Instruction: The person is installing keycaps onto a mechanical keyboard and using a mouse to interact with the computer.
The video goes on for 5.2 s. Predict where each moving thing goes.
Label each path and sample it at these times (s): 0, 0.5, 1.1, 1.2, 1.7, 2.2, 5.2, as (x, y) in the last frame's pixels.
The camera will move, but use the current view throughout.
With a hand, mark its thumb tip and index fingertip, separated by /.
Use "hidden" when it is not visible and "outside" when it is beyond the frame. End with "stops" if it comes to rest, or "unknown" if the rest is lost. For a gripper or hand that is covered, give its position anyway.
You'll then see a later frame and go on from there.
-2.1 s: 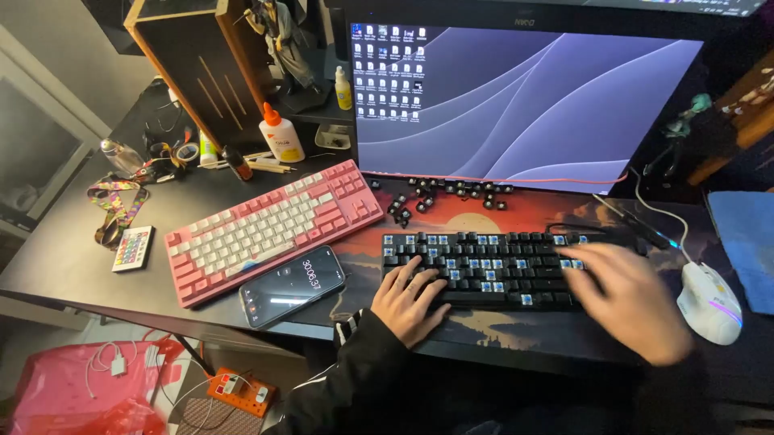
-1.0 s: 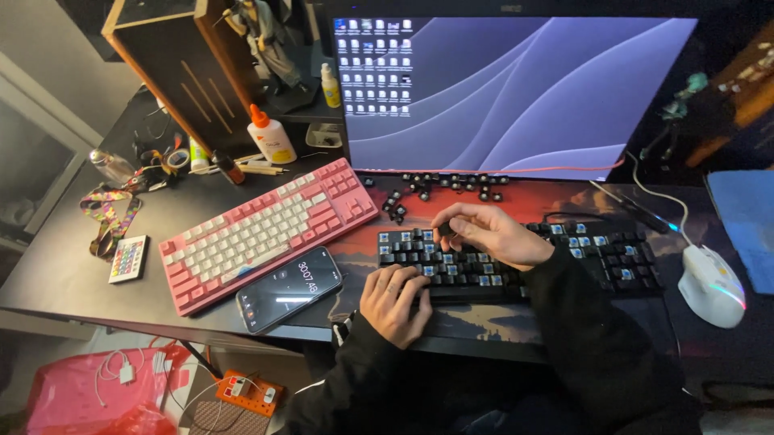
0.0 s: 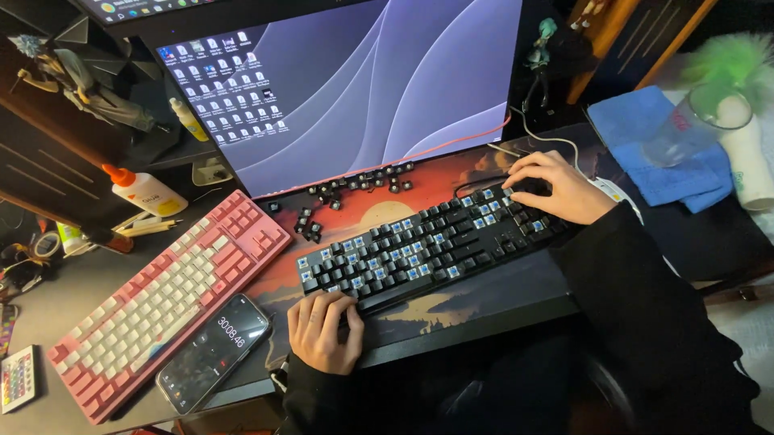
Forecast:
right hand: (514, 197)/(504, 190) (512, 202)/(504, 196) (510, 202)/(513, 197) (510, 203)/(509, 193) (514, 203)/(515, 196) (507, 202)/(512, 183) (560, 324)/(584, 305)

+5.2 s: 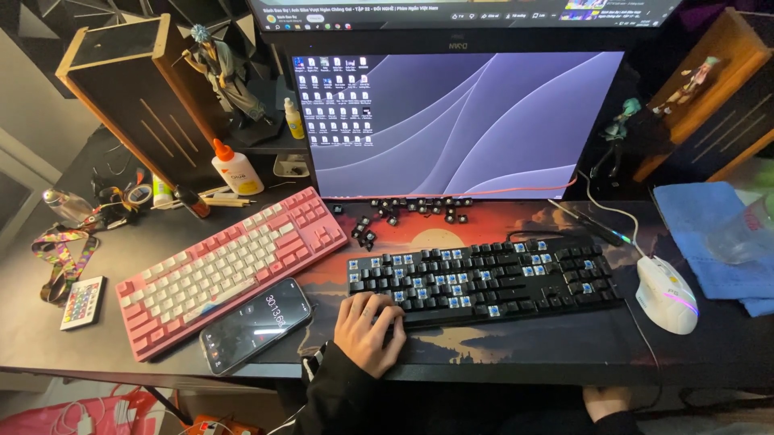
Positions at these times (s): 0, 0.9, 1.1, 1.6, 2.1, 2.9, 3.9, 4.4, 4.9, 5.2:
white wired mouse: (666, 295) (666, 295) (661, 293) (658, 294) (659, 299) (657, 303) stops
left hand: (401, 315)/(398, 314) (400, 313)/(397, 313) (404, 315)/(402, 309) (410, 318)/(408, 310) (412, 315)/(409, 310) (412, 315)/(410, 311) (421, 321)/(410, 307) stops
right hand: (583, 401)/(612, 388) (585, 402)/(564, 400) (640, 295)/(658, 279) (657, 299)/(667, 264) (654, 303)/(658, 274) (653, 309)/(655, 278) (652, 307)/(672, 279) (648, 308)/(669, 279) (648, 309)/(651, 281) (647, 309)/(651, 281)

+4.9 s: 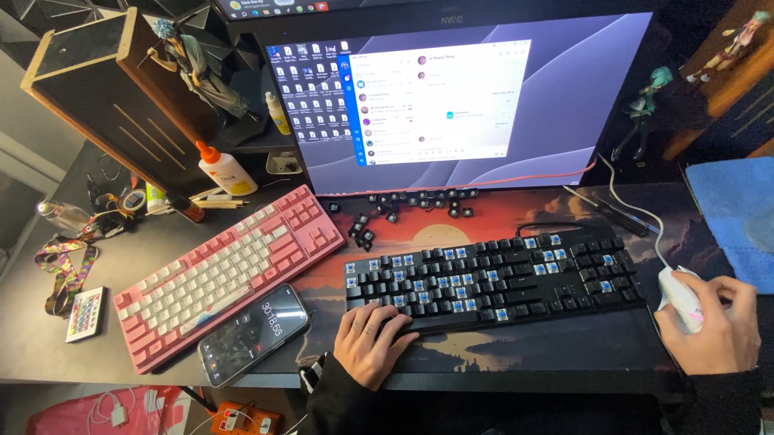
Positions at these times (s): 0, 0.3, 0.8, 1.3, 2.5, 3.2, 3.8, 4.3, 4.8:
white wired mouse: (683, 300) (682, 298) (685, 296) (676, 292) (669, 294) (691, 290) (692, 289) (681, 280) (681, 279)
right hand: (672, 307)/(676, 277) (671, 307)/(676, 277) (674, 305)/(678, 274) (670, 303)/(669, 274) (662, 305)/(660, 273) (677, 300)/(683, 272) (678, 300)/(682, 272) (670, 295)/(677, 263) (670, 294)/(676, 263)

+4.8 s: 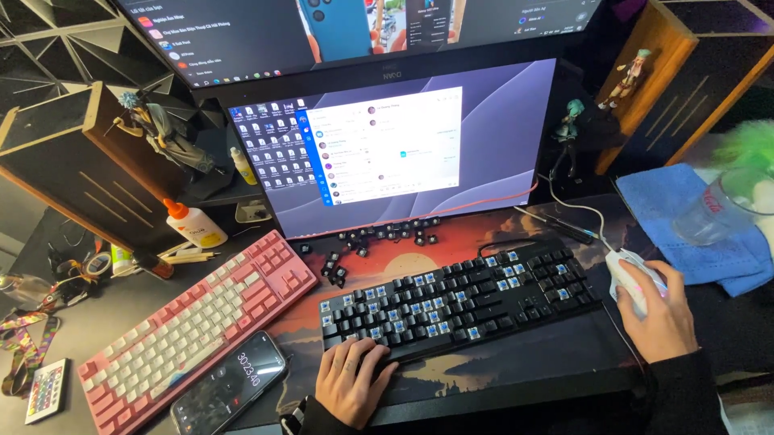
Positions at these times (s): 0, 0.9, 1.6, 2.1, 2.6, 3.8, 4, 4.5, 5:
white wired mouse: (633, 280) (633, 279) (634, 280) (634, 280) (628, 283) (625, 292) (624, 292) (622, 292) (630, 290)

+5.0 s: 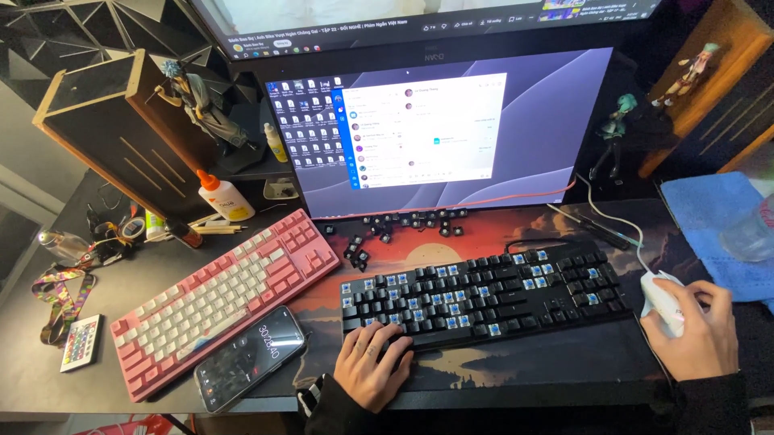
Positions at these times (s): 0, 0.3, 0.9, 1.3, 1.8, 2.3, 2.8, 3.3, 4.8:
white wired mouse: (664, 302) (671, 301) (672, 302) (673, 302) (681, 316) stops
black keycap: hidden hidden hidden hidden hidden (374, 227) (398, 242) (413, 230) (452, 226)
right hand: (655, 316)/(657, 286) (660, 315)/(664, 285) (664, 316)/(666, 285) (664, 315)/(666, 285) (580, 288)/(573, 270) (376, 238)/(380, 222) (399, 227)/(393, 242) (419, 226)/(408, 226) (457, 230)/(455, 223)

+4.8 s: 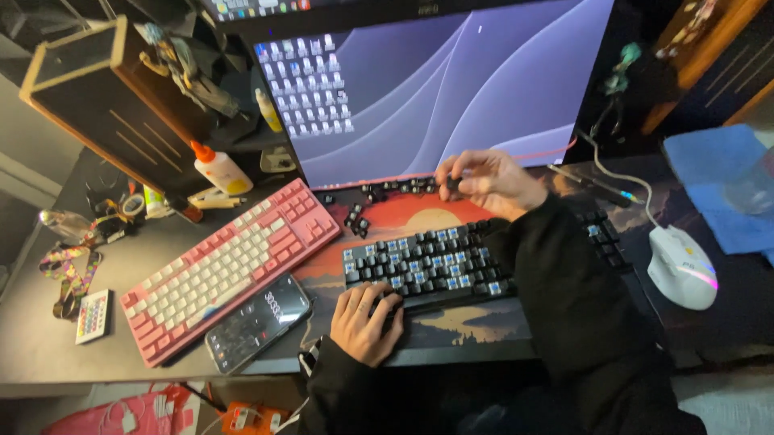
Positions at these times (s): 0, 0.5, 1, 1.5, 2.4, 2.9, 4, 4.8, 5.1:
black keycap: (452, 185) (450, 241) (431, 263) (434, 262) (439, 254) hidden hidden hidden hidden
right hand: (457, 189)/(456, 182) (448, 252)/(442, 244) (435, 269)/(432, 262) (435, 263)/(435, 259) (438, 269)/(438, 262) (432, 240)/(447, 246) (464, 192)/(457, 186) (455, 193)/(463, 197) (448, 192)/(442, 174)

